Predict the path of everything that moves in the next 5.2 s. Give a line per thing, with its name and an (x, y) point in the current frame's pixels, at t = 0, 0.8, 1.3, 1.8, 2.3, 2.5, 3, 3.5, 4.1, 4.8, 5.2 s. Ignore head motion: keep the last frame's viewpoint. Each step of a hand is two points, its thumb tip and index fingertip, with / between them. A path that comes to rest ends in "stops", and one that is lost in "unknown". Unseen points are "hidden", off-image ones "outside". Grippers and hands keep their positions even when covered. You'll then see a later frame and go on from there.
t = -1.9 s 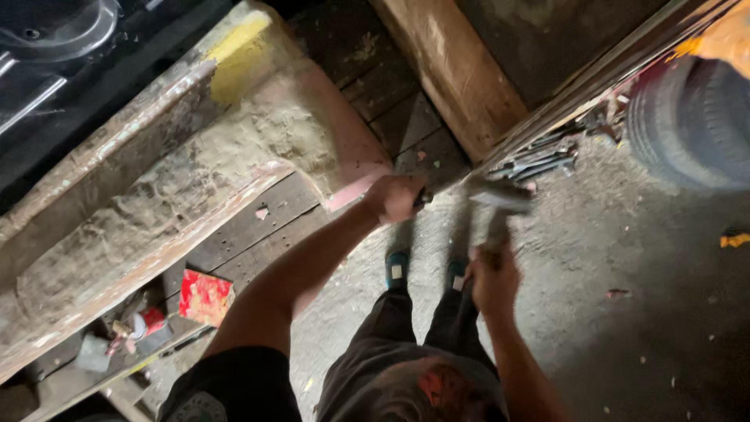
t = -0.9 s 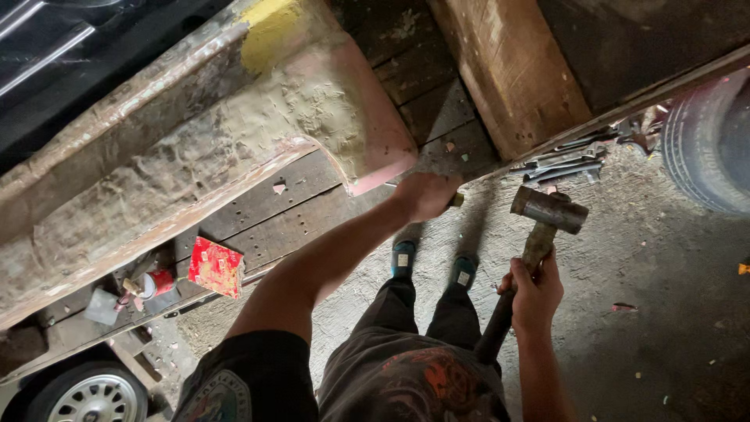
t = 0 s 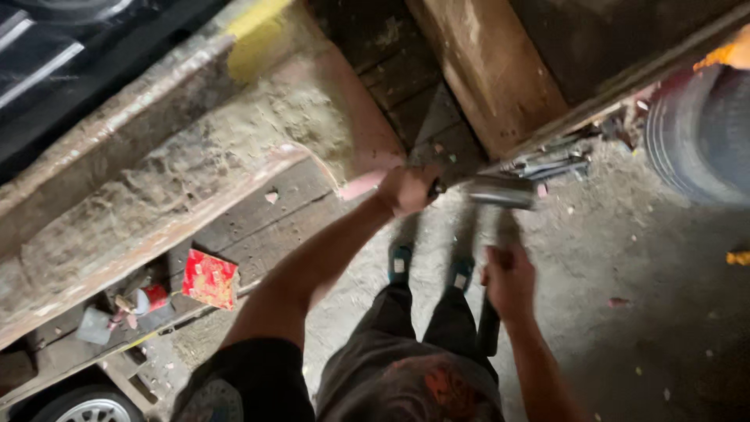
short sledgehammer with black grip: (504, 227) (485, 227) (520, 228) (528, 221) (480, 215) (543, 219) (546, 219) (513, 200) (485, 198) (444, 212) (440, 217)
screwdriver with yellow and black handle: (424, 188) (428, 190) (424, 185) (419, 187) (420, 185) (424, 187) (433, 197) (389, 214) (389, 212) (387, 207) (385, 215)
left hand: (437, 188)/(439, 179) (437, 188)/(441, 168) (439, 180)/(438, 170) (434, 184)/(429, 174) (435, 183)/(428, 176) (436, 181)/(430, 173) (455, 190)/(448, 186) (401, 217)/(394, 204) (399, 213)/(393, 207) (396, 198)/(392, 203) (395, 206)/(387, 206)
right hand: (492, 248)/(499, 235) (484, 246)/(490, 234) (502, 249)/(520, 219) (509, 245)/(522, 215) (471, 240)/(479, 235) (499, 231)/(503, 237) (520, 238)/(544, 205) (503, 224)/(503, 199) (482, 225)/(480, 196) (444, 239)/(441, 197) (439, 241)/(434, 194)

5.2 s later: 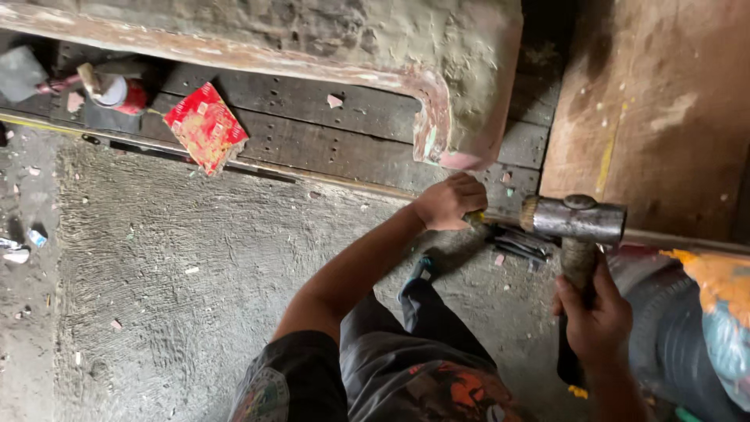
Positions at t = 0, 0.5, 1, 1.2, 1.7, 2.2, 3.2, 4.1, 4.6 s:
short sledgehammer with black grip: (578, 263) (577, 265) (578, 269) (568, 275) (559, 277) (555, 285) (573, 279) (553, 287) (556, 289)
right hand: (560, 280)/(586, 241) (560, 290)/(588, 252) (557, 283)/(597, 254) (549, 290)/(586, 260) (542, 292)/(575, 265) (538, 279)/(566, 259) (552, 293)/(585, 266) (535, 300)/(573, 282) (535, 302)/(572, 277)

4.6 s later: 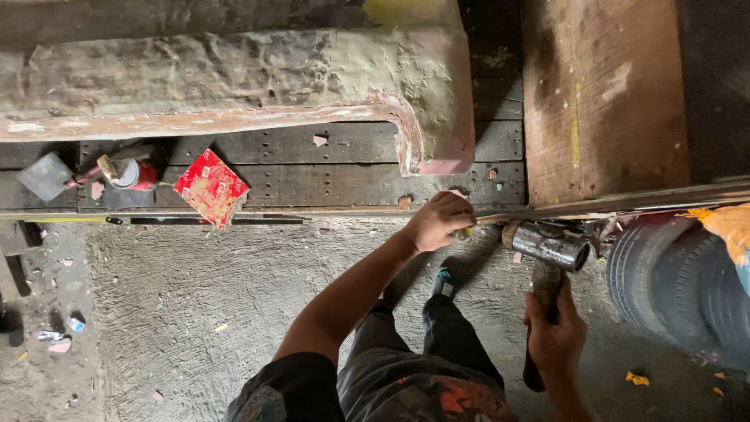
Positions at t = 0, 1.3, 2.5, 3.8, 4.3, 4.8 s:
short sledgehammer with black grip: (546, 282) (548, 235) (552, 237) (566, 249) (567, 265) (566, 285)
screwdriver with yellow and black handle: (457, 227) (369, 168) (361, 169) (443, 228) (439, 224) (431, 201)
left hand: (467, 229)/(469, 225) (388, 170)/(382, 159) (363, 158)/(367, 155) (449, 243)/(463, 230) (439, 234)/(446, 229) (445, 223)/(451, 213)
right hand: (529, 298)/(559, 269) (536, 255)/(552, 212) (541, 256)/(541, 231) (557, 270)/(558, 241) (559, 286)/(565, 256) (555, 303)/(558, 279)

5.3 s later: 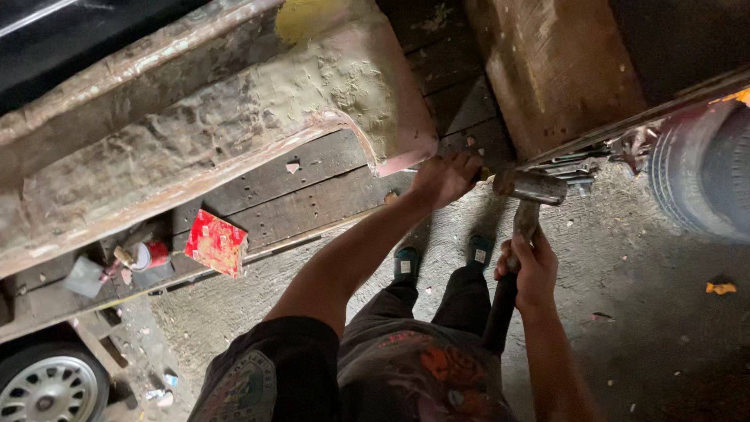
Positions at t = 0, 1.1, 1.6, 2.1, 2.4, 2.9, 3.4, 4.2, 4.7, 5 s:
short sledgehammer with black grip: (525, 222) (546, 229) (559, 240) (528, 228) (513, 229) (557, 242) (549, 240) (514, 231) (542, 233) (536, 225)
screwdriver with yellow and black handle: (462, 172) (458, 193) (463, 179) (462, 183) (456, 190) (456, 186) (452, 182) (459, 185) (448, 193) (451, 189)
left hand: (474, 171)/(474, 157) (479, 210)/(481, 191) (475, 180)/(472, 173) (472, 181)/(470, 175) (473, 192)/(468, 183) (477, 196)/(471, 186) (459, 191)/(461, 183) (470, 188)/(469, 183) (462, 195)/(459, 192) (457, 198)/(459, 192)
right hand: (519, 238)/(519, 221) (531, 240)/(535, 227) (543, 251)/(552, 237) (519, 240)/(520, 234) (506, 242)/(508, 230) (543, 254)/(547, 241) (535, 249)/(537, 241) (511, 244)/(512, 236) (531, 239)/(533, 232) (525, 236)/(525, 230)

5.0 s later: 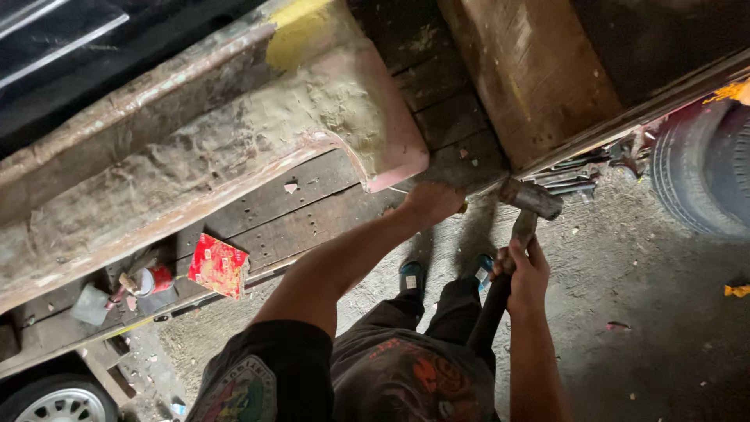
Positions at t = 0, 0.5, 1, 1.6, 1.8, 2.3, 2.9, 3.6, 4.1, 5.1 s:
short sledgehammer with black grip: (523, 230) (531, 241) (507, 242) (484, 246) (515, 241) (513, 247) (489, 243) (473, 231) (439, 233) (442, 247)
screwdriver with yellow and black handle: (439, 202) (439, 199) (438, 205) (431, 210) (432, 202) (434, 205) (438, 204) (323, 210) (337, 138) (345, 134)
left hand: (445, 210)/(448, 205) (454, 201)/(448, 193) (449, 202)/(447, 194) (443, 211)/(445, 204) (443, 211)/(441, 207) (452, 209)/(445, 201) (449, 203)/(447, 197) (344, 216)/(333, 211) (355, 133)/(352, 101) (359, 132)/(362, 105)
right hand: (513, 242)/(513, 236) (521, 251)/(524, 240) (494, 247)/(497, 238) (486, 254)/(488, 241) (494, 251)/(492, 250) (506, 257)/(505, 251) (491, 250)/(492, 243) (471, 240)/(468, 233) (435, 243)/(435, 231) (424, 259)/(442, 235)

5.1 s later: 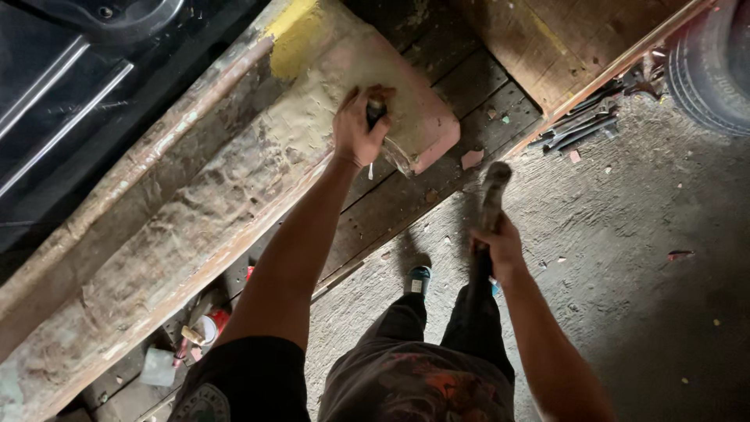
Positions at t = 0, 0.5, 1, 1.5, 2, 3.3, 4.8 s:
short sledgehammer with black grip: (489, 218) (458, 211) (477, 207) (455, 212) (474, 208) (469, 210) (470, 214)
right hand: (473, 234)/(485, 206) (451, 223)/(468, 194) (460, 209)/(464, 203) (448, 216)/(465, 194) (460, 215)/(473, 198) (463, 210)/(475, 195) (468, 207)/(474, 196)

